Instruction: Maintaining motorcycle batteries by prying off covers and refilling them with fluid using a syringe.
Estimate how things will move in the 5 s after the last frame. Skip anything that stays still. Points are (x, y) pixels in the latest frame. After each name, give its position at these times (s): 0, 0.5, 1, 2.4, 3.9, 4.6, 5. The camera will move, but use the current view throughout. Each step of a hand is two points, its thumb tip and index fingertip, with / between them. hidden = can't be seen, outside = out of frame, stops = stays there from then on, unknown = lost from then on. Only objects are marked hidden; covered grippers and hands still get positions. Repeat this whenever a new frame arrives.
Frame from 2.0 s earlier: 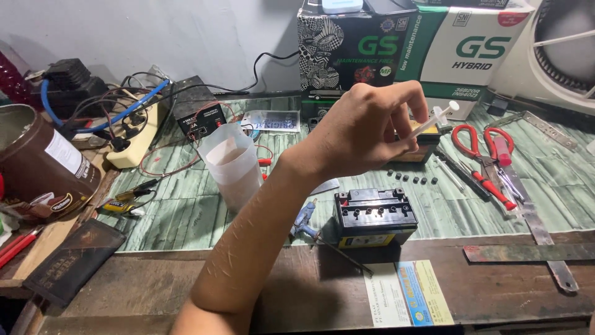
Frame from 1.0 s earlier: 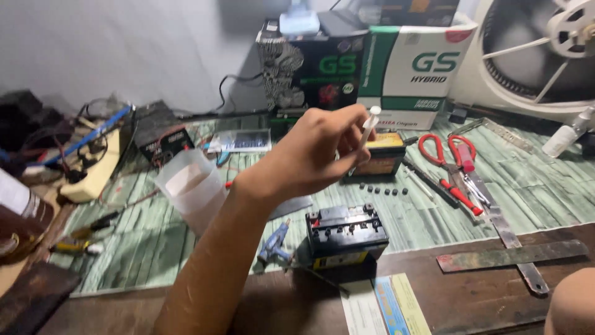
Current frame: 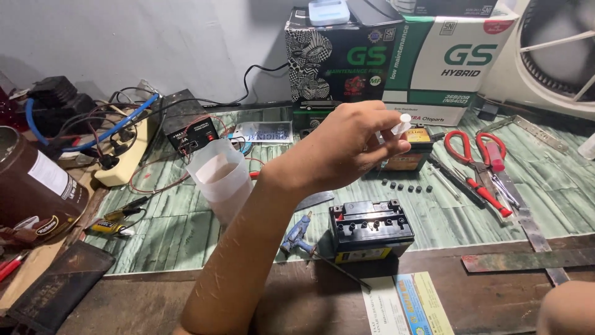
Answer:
thin clear syringe with white plunger: (391, 138) (411, 157) (422, 176) (415, 188) (414, 195) stops
left hand: (408, 146)/(387, 148) (418, 163)/(414, 168) (431, 175)/(433, 182) (429, 193)/(424, 190) (427, 200)/(419, 197) (425, 210)/(413, 203) (425, 211)/(412, 204)

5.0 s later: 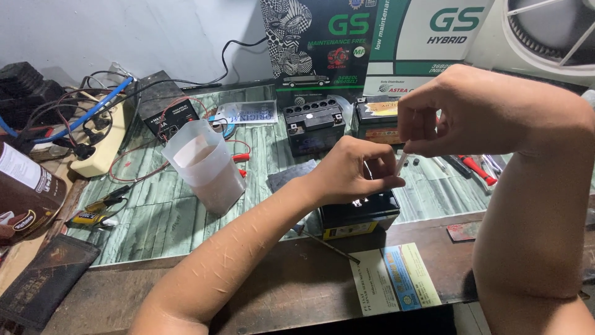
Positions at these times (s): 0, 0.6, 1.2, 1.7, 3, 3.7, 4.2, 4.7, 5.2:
left hand: (403, 186)/(391, 180) (404, 187)/(390, 181) (402, 187)/(389, 181) (401, 188)/(390, 181) (401, 189)/(389, 182) (401, 189)/(388, 181) (400, 190)/(388, 181) (399, 174)/(398, 169) (396, 167)/(404, 162)
right hand: (411, 150)/(412, 146) (415, 143)/(419, 129) (417, 142)/(422, 124) (417, 138)/(424, 121) (419, 123)/(433, 101) (416, 117)/(450, 79) (414, 111)/(446, 81) (420, 116)/(433, 105) (415, 141)/(425, 136)

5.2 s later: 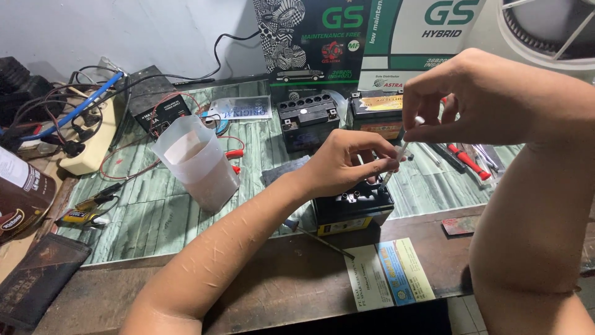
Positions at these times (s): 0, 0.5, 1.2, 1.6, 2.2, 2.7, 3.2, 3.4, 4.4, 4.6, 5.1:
left hand: (392, 164)/(400, 159) (395, 165)/(395, 167) (395, 168)/(396, 168) (393, 167)/(394, 169) (392, 178)/(394, 170) (392, 179)/(392, 173) (387, 181)/(390, 175) (389, 182)/(389, 175) stops
right hand: (411, 137)/(421, 132) (411, 121)/(424, 112) (419, 118)/(433, 93) (412, 137)/(422, 130) (415, 134)/(430, 126) (415, 120)/(438, 111) (412, 132)/(420, 119) (411, 133)/(426, 124) (414, 139)/(414, 123) (413, 137)/(435, 124) (412, 126)/(426, 117)

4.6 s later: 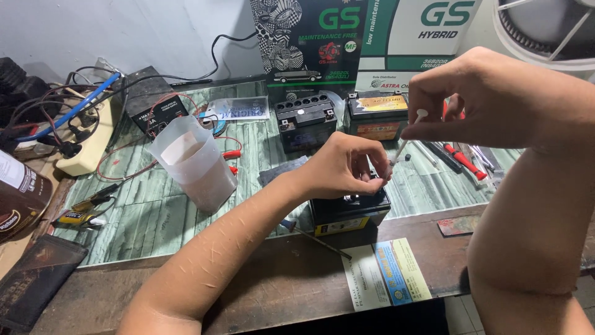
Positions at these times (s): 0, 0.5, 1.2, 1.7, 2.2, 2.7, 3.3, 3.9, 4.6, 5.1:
thin clear syringe with white plunger: (389, 169) (388, 169) (358, 91) (229, 90) (169, 106) (181, 120) (180, 122) (183, 119) (189, 106) (322, 153)
left hand: (385, 183)/(385, 178) (385, 183)/(384, 180) (357, 120)/(359, 108) (238, 105)/(238, 100) (172, 114)/(182, 116) (181, 121)/(186, 127) (185, 124)/(188, 128) (177, 126)/(192, 130) (198, 107)/(201, 107) (319, 138)/(309, 130)
right hand: (410, 138)/(432, 124) (409, 127)/(423, 118) (362, 95)/(386, 1) (233, 85)/outside (173, 93)/(175, 12) (180, 104)/(168, 48) (174, 104)/(167, 75) (174, 104)/(178, 99) (188, 80)/(191, 69) (317, 132)/(326, 108)

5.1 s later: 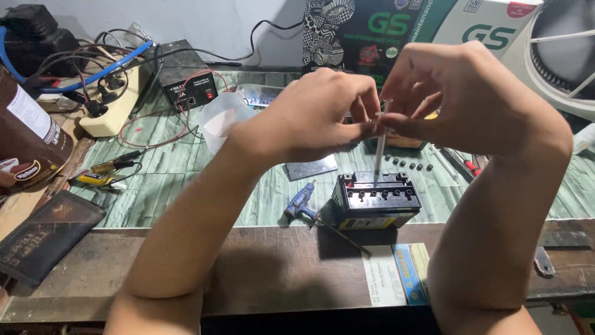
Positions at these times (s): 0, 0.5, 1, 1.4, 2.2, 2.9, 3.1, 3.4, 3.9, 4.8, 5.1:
thin clear syringe with white plunger: (381, 147) (370, 147) (367, 147) (369, 146) (369, 160) (366, 164) stops
left hand: (381, 133)/(369, 124) (369, 150)/(355, 148) (343, 140)/(360, 152) (347, 137)/(357, 150) (369, 165)/(354, 161) (369, 168)/(342, 165) (375, 172)/(363, 169) (372, 173)/(365, 152) (364, 174)/(360, 159) stops
right hand: (380, 126)/(395, 105) (378, 128)/(390, 117) (380, 127)/(386, 116) (379, 124)/(387, 114) (390, 135)/(390, 136) (382, 141)/(385, 141) (381, 141)/(384, 142) (384, 143)/(383, 146) (385, 137)/(382, 139) stops

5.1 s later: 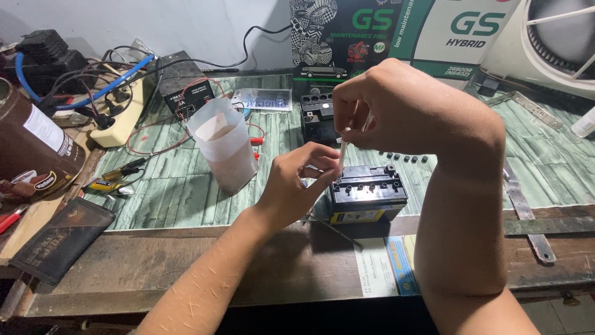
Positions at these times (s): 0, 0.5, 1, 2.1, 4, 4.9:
thin clear syringe with white plunger: (341, 159) (341, 158) (339, 154) (339, 152) (442, 228) (386, 221)
left hand: (341, 171)/(338, 156) (341, 171)/(340, 163) (339, 173)/(338, 163) (339, 170)/(339, 168) (333, 220)/(337, 175) (338, 221)/(339, 177)
right hand: (354, 135)/(350, 136) (350, 126)/(357, 118) (338, 94)/(359, 83) (337, 97)/(347, 78) (485, 225)/(472, 219) (424, 237)/(400, 216)

